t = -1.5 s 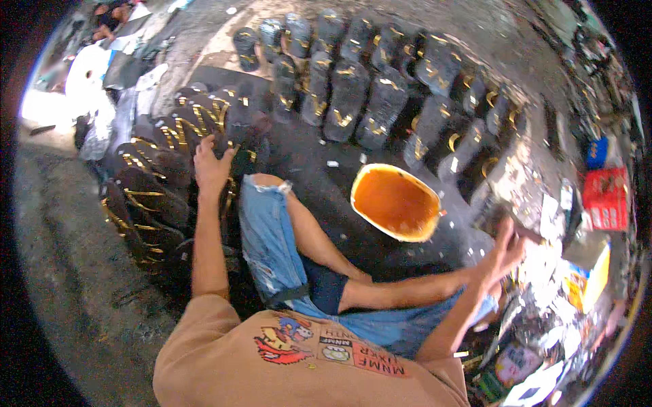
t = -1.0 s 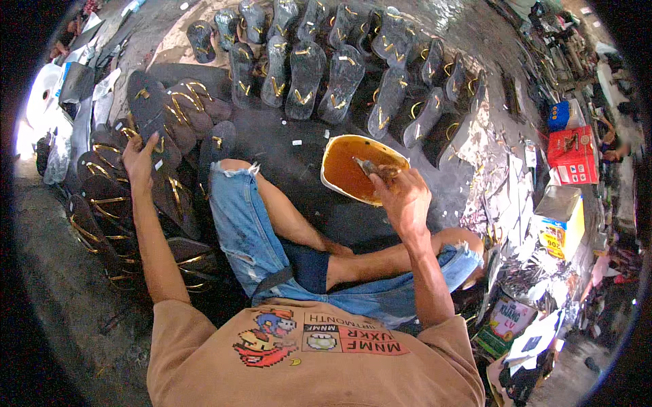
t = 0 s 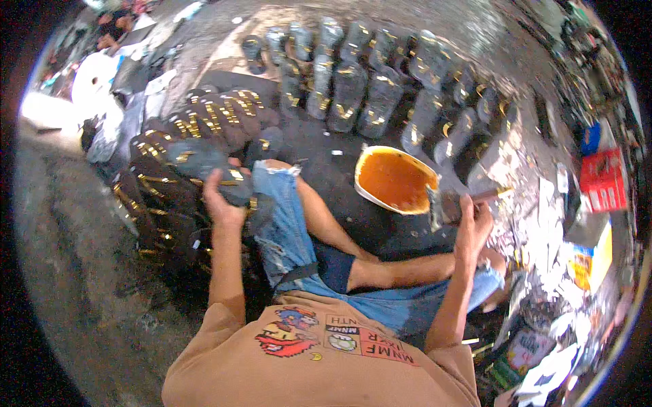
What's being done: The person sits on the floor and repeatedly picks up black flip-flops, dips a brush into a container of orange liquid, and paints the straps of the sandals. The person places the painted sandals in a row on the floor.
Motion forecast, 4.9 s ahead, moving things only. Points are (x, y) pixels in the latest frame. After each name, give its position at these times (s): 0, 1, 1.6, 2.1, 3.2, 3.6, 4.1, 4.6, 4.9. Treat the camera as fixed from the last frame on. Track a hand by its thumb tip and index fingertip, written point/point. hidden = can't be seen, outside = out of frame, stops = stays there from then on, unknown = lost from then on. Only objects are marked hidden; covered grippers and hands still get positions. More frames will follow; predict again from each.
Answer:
wooden-handled paintbrush: (458, 203) (465, 178) (415, 197) (414, 188) (408, 224) (333, 294) (496, 208) (502, 203) (500, 199)
black flip-flop with gold straps: (209, 168) (290, 130) (355, 200) (356, 226) (383, 162) (385, 153) (298, 37) (387, 37) (388, 33)
left hand: (216, 172)/(217, 162) (279, 185)/(286, 164) (314, 216)/(341, 208) (315, 217)/(349, 206) (337, 161)/(368, 159) (349, 163)/(372, 159) (275, 35)/(293, 30) (374, 35)/(380, 36) (374, 32)/(375, 33)
right hand: (466, 197)/(464, 200) (487, 175)/(473, 164) (390, 197)/(401, 185) (402, 183)/(420, 172) (374, 231)/(393, 214) (365, 258)/(374, 250) (467, 210)/(469, 207) (487, 193)/(490, 195) (487, 192)/(489, 195)

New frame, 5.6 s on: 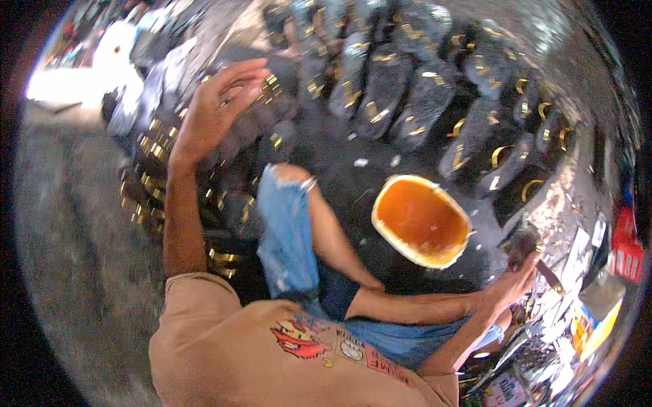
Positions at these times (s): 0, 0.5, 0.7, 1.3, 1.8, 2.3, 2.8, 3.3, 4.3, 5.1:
wooden-handled paintbrush: (532, 259) (471, 235) (455, 235) (478, 268) (432, 235) (448, 272) (471, 280) (453, 307) (528, 263) (529, 271)
black flip-flop with gold straps: (239, 214) (241, 221) (218, 201) (279, 225) (349, 274) (353, 283) (383, 245) (401, 241) (258, 58) (275, 63)
left hand: (261, 91)/(264, 68) (218, 215)/(227, 191) (211, 210)/(203, 199) (272, 258)/(275, 236) (309, 259)/(346, 257) (305, 283)/(350, 256) (348, 224)/(378, 213) (338, 219)/(383, 214) (255, 61)/(258, 59) (261, 157)/(252, 143)
right hand: (533, 252)/(526, 251) (471, 244)/(479, 236) (446, 242)/(458, 235) (479, 271)/(481, 266) (386, 257)/(408, 247) (434, 276)/(464, 263) (388, 297)/(401, 288) (376, 315)/(395, 307) (515, 249)/(517, 246) (522, 264)/(523, 258)

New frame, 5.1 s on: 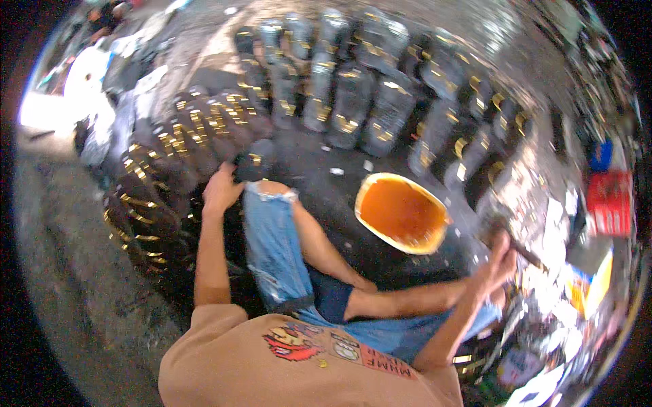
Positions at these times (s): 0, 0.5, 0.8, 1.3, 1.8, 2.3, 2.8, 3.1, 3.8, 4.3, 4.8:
wooden-handled paintbrush: (509, 242) (420, 219) (469, 240) (500, 238) (376, 301) (515, 234) (322, 352) (438, 293) (406, 296) (511, 248) (515, 237)
black flip-flop with gold straps: (255, 161) (238, 177) (274, 225) (311, 254) (368, 275) (387, 283) (402, 235) (415, 238) (441, 255) (239, 7) (337, 26)
left hand: (241, 176)/(230, 164) (232, 205)/(225, 198) (242, 262)/(249, 237) (266, 234)/(298, 224) (306, 251)/(334, 254) (333, 268)/(353, 241) (342, 197)/(369, 191) (339, 194)/(380, 194) (371, 212)/(413, 201) (215, 16)/(236, 6) (321, 27)/(322, 28)
right hand: (501, 236)/(501, 233) (432, 227)/(439, 222) (468, 239)/(473, 237) (495, 246)/(498, 235) (380, 274)/(391, 262) (469, 235)/(480, 225) (342, 318)/(356, 310) (388, 286)/(404, 280) (410, 269)/(422, 261) (489, 236)/(491, 233) (503, 226)/(507, 228)

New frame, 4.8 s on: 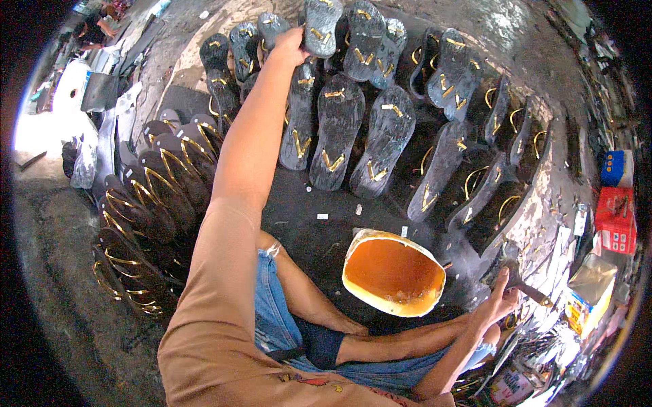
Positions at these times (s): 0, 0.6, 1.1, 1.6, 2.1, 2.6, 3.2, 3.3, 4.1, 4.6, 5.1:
wooden-handled paintbrush: (517, 283) (511, 307) (445, 291) (453, 297) (425, 320) (394, 331) (527, 325) (453, 364) (405, 383) outside (370, 399)
black flip-flop with gold straps: hidden hidden (143, 197) (113, 229) (236, 301) (321, 360) (347, 376) (349, 348) (362, 331) (379, 322) (370, 329)
left hand: (304, 27)/(306, 28) (184, 165)/(171, 164) (154, 185)/(149, 185) (135, 213)/(133, 211) (246, 315)/(244, 296) (282, 348)/(316, 331) (278, 363)/(325, 344) (281, 333)/(325, 316) (303, 314)/(341, 296) (315, 314)/(348, 284) (309, 316)/(355, 307)
right hand: (507, 271)/(511, 270) (503, 306)/(511, 300) (446, 295)/(453, 289) (460, 296)/(462, 288) (452, 312)/(451, 303) (345, 351)/(369, 349) (475, 334)/(495, 317) (394, 371)/(410, 364) (347, 389)/(363, 384) (341, 406)/(351, 403) (370, 380)/(383, 377)

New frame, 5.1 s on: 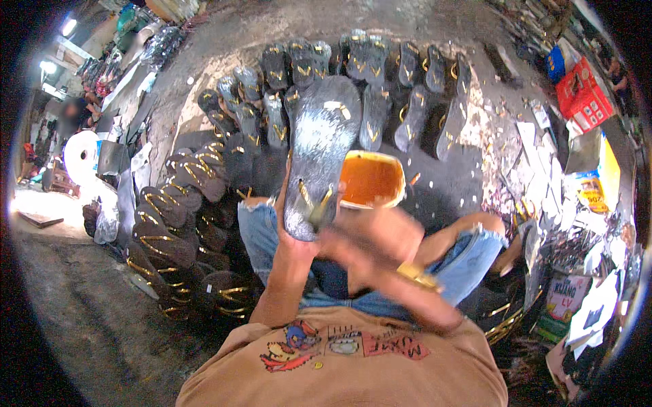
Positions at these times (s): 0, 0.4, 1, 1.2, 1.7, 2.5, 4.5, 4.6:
wooden-handled paintbrush: (362, 249) (401, 234) (507, 174) (501, 175) (404, 167) (416, 205) (302, 298) (304, 298)
black flip-flop with gold straps: (321, 156) (277, 132) (252, 73) stops
black flip-flop with gold straps: (240, 165) (240, 165) (240, 165) (240, 165) (239, 164) (267, 224) (314, 177) (316, 177)
left hand: (290, 178)/(318, 165) (258, 146)/(256, 120) (241, 79)/(242, 83) (230, 92)/(226, 92) (248, 195)/(227, 184) (269, 262)/(266, 239) (296, 198)/(313, 181) (322, 195)/(316, 167)
right hand: (346, 214)/(355, 207) (368, 231)/(378, 223) (493, 168)/(496, 175) (490, 165)/(494, 172) (403, 169)/(409, 164) (420, 195)/(422, 192) (316, 219)/(331, 210) (311, 244)/(324, 235)

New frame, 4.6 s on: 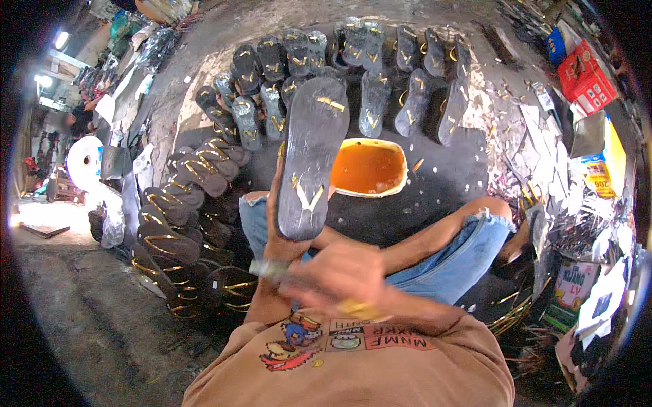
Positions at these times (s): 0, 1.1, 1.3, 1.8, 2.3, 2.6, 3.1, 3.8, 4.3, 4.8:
wooden-handled paintbrush: (306, 285) (325, 259) (394, 95) (508, 138) (502, 137) (491, 127) (394, 149) (417, 189) (310, 155) (391, 130)
black flip-flop with gold straps: (312, 158) (315, 139) (341, 169) (367, 2) (380, 32) stops
black flip-flop with gold straps: (204, 175) (204, 175) (204, 175) (204, 175) (197, 168) (193, 164) (198, 173) (268, 205) (312, 213) (312, 201)
left hand: (319, 177)/(312, 148) (290, 157)/(311, 136) (310, 173)/(332, 158) (353, 6)/(360, 7) (365, 50)/(363, 49) (215, 157)/(200, 157) (202, 178)/(200, 187) (268, 243)/(266, 226) (275, 215)/(309, 205) (283, 228)/(310, 216)
right hand: (311, 228)/(323, 218) (313, 263)/(314, 244) (362, 117)/(377, 105) (493, 124)/(496, 124) (491, 124)/(493, 127) (485, 122)/(490, 123) (391, 154)/(397, 146) (418, 177)/(424, 178) (300, 173)/(313, 155) (343, 150)/(368, 134)

